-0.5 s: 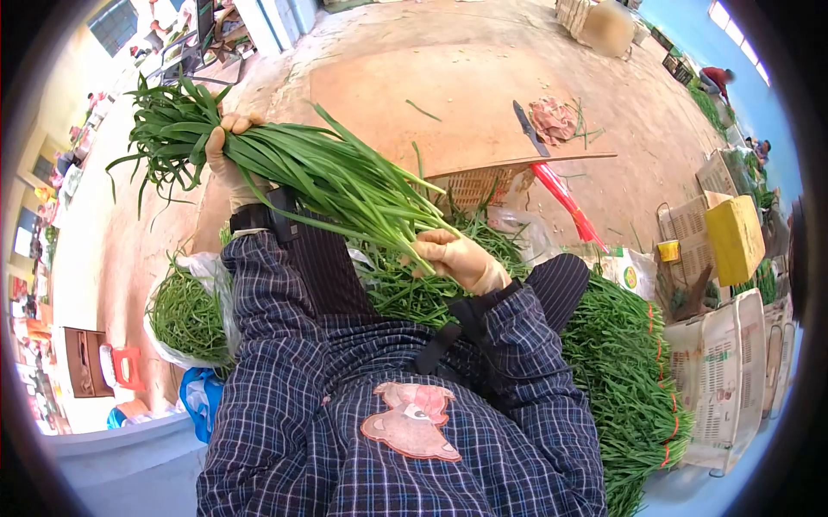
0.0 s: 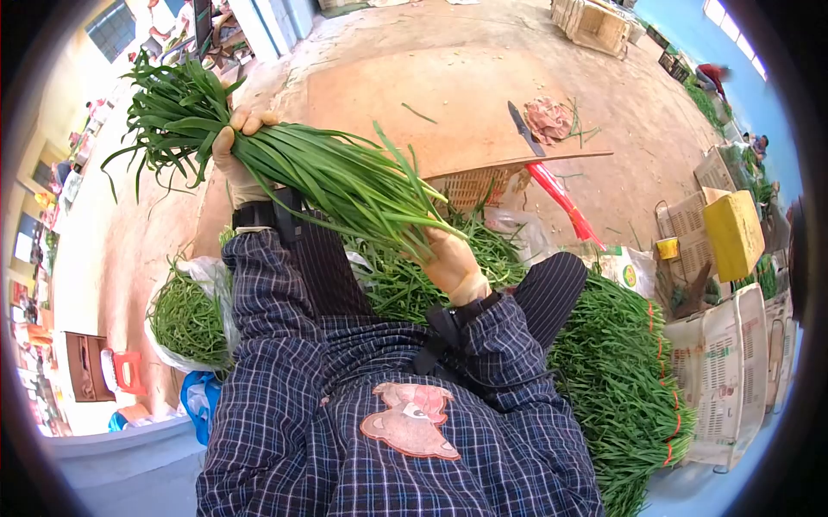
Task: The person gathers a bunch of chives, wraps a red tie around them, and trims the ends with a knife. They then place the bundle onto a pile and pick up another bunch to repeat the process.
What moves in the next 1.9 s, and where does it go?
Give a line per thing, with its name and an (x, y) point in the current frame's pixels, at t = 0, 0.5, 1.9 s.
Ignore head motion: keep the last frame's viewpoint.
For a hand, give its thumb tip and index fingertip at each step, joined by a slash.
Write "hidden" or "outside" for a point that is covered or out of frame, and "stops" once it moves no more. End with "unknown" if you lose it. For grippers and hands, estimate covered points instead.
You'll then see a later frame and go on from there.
bunch of green chives: (291, 158) (286, 148) (300, 94)
left hand: (226, 132)/(226, 92) (198, 133)/(209, 119) (249, 80)/(235, 60)
right hand: (421, 227)/(411, 211) (468, 246)/(458, 247) (427, 158)/(459, 115)

